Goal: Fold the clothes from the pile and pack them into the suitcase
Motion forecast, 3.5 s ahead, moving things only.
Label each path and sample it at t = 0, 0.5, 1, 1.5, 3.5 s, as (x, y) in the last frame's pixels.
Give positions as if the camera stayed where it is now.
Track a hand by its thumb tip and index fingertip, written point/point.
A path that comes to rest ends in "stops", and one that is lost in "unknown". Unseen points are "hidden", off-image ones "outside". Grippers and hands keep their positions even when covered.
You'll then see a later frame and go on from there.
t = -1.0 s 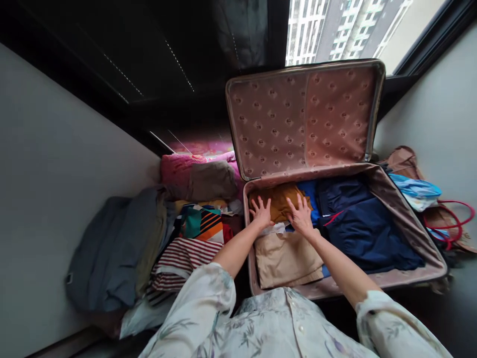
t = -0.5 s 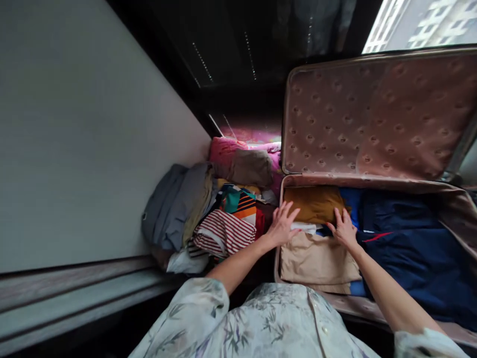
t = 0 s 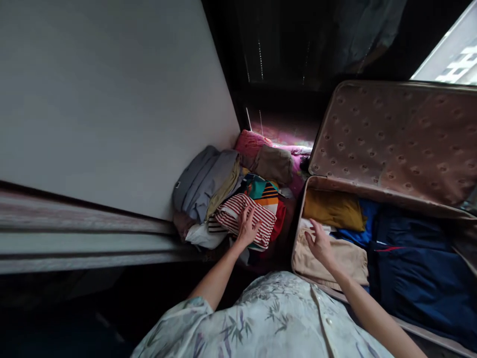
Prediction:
red and white striped shirt: (247, 219) (246, 221) (244, 222) (246, 221) (275, 225)
left hand: (258, 222)/(256, 209) (235, 205)/(233, 198) (221, 209)/(223, 206) (223, 215)/(225, 210) (293, 235)/(279, 221)
right hand: (306, 232)/(306, 221) (265, 223)/(269, 215) (266, 221)/(271, 221) (262, 223)/(267, 220) outside

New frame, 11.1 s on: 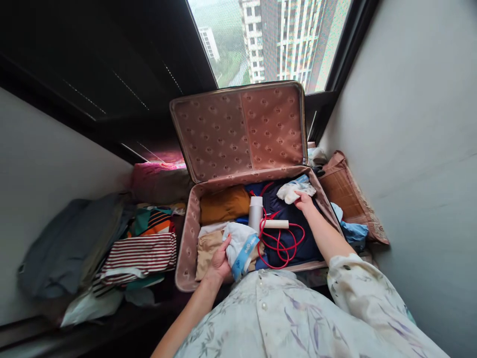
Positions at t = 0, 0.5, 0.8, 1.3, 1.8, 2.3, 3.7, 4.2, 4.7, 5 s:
white cloth with blue trim: (241, 248) (244, 246) (255, 238) (275, 228) (279, 210) (275, 196) stops
khaki shorts: (170, 185) (170, 185) (170, 185) (170, 185) (170, 185) (170, 185) (170, 185) (168, 185) (167, 185) (176, 202)
left hand: (233, 238)/(238, 233) (236, 234)/(243, 231) (249, 232)/(252, 227) (261, 233)/(261, 228) (242, 246)/(241, 244) (235, 256)/(236, 255) (135, 209)/(142, 207) unknown

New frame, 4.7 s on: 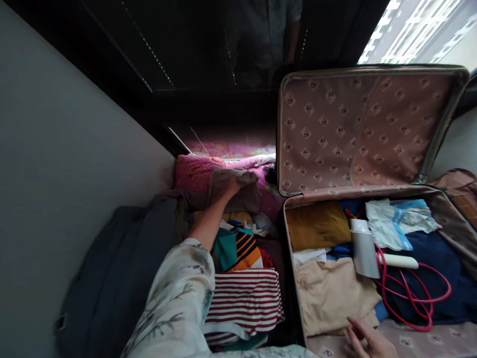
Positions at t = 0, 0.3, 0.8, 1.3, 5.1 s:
khaki shorts: (234, 189) (285, 224) (317, 288) (329, 278) (372, 314)
pale pink shorts: hidden (236, 191) (236, 191) (236, 191) (378, 278)
left hand: (243, 180)/(243, 181) (276, 244)/(278, 240) (269, 331)/(276, 321) (331, 326)/(332, 325) unknown
right hand: (351, 335)/(347, 317) (304, 252)/(291, 254) (358, 307)/(345, 282) (368, 299)/(358, 279) (442, 296)/(419, 270)

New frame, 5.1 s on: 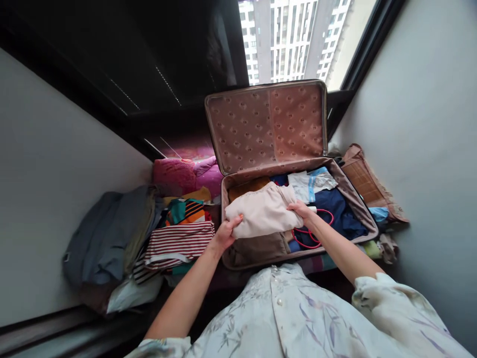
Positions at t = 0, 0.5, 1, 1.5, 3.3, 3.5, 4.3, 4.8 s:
white cloth with blue trim: (323, 180) (323, 180) (323, 180) (323, 180) (313, 177) (313, 175) hidden hidden
white cloth with blue trim: (301, 186) (301, 186) (301, 186) (301, 186) (300, 181) (303, 179) (293, 222) (293, 234)
pale pink shorts: (264, 211) (322, 213) (321, 216) (322, 215) stops
right hand: (287, 209)/(283, 200) (341, 212)/(333, 202) (349, 217)/(345, 199) (331, 233)/(328, 209) (309, 179)/(311, 177) (312, 175)/(313, 174) (298, 215)/(294, 212) (303, 242)/(290, 227)

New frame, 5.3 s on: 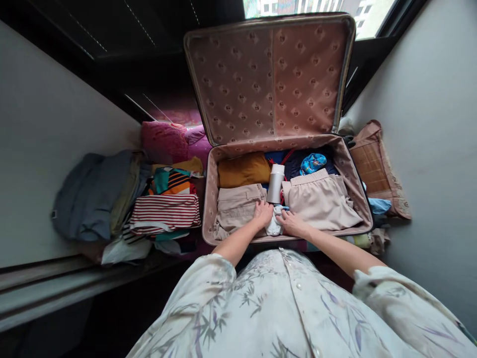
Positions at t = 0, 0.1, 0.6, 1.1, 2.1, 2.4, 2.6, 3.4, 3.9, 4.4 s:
white cloth with blue trim: (275, 221) (275, 221) (278, 218) (267, 223) (245, 226) (245, 226) (245, 226) (245, 226) hidden hidden
gray garment: (94, 196) (94, 196) (94, 196) (94, 196) (85, 198) (92, 199) (88, 200) (91, 199) (93, 233) (126, 242)
left hand: (271, 212)/(271, 211) (272, 214)/(272, 209) (277, 232)/(280, 205) (256, 232)/(256, 219) (89, 217)/(76, 217) (91, 230)/(64, 235) (83, 228)/(53, 232) (57, 214)/(66, 211) (95, 264)/(114, 267) (78, 227)/(82, 219)
right hand: (285, 229)/(277, 218) (286, 229)/(278, 218) (285, 229)/(277, 204) (275, 223)/(266, 209) (204, 214)/(199, 206) (202, 214)/(199, 206) (195, 213)/(191, 206) (176, 222)/(176, 216) (125, 232)/(140, 225) (143, 256)/(150, 253)

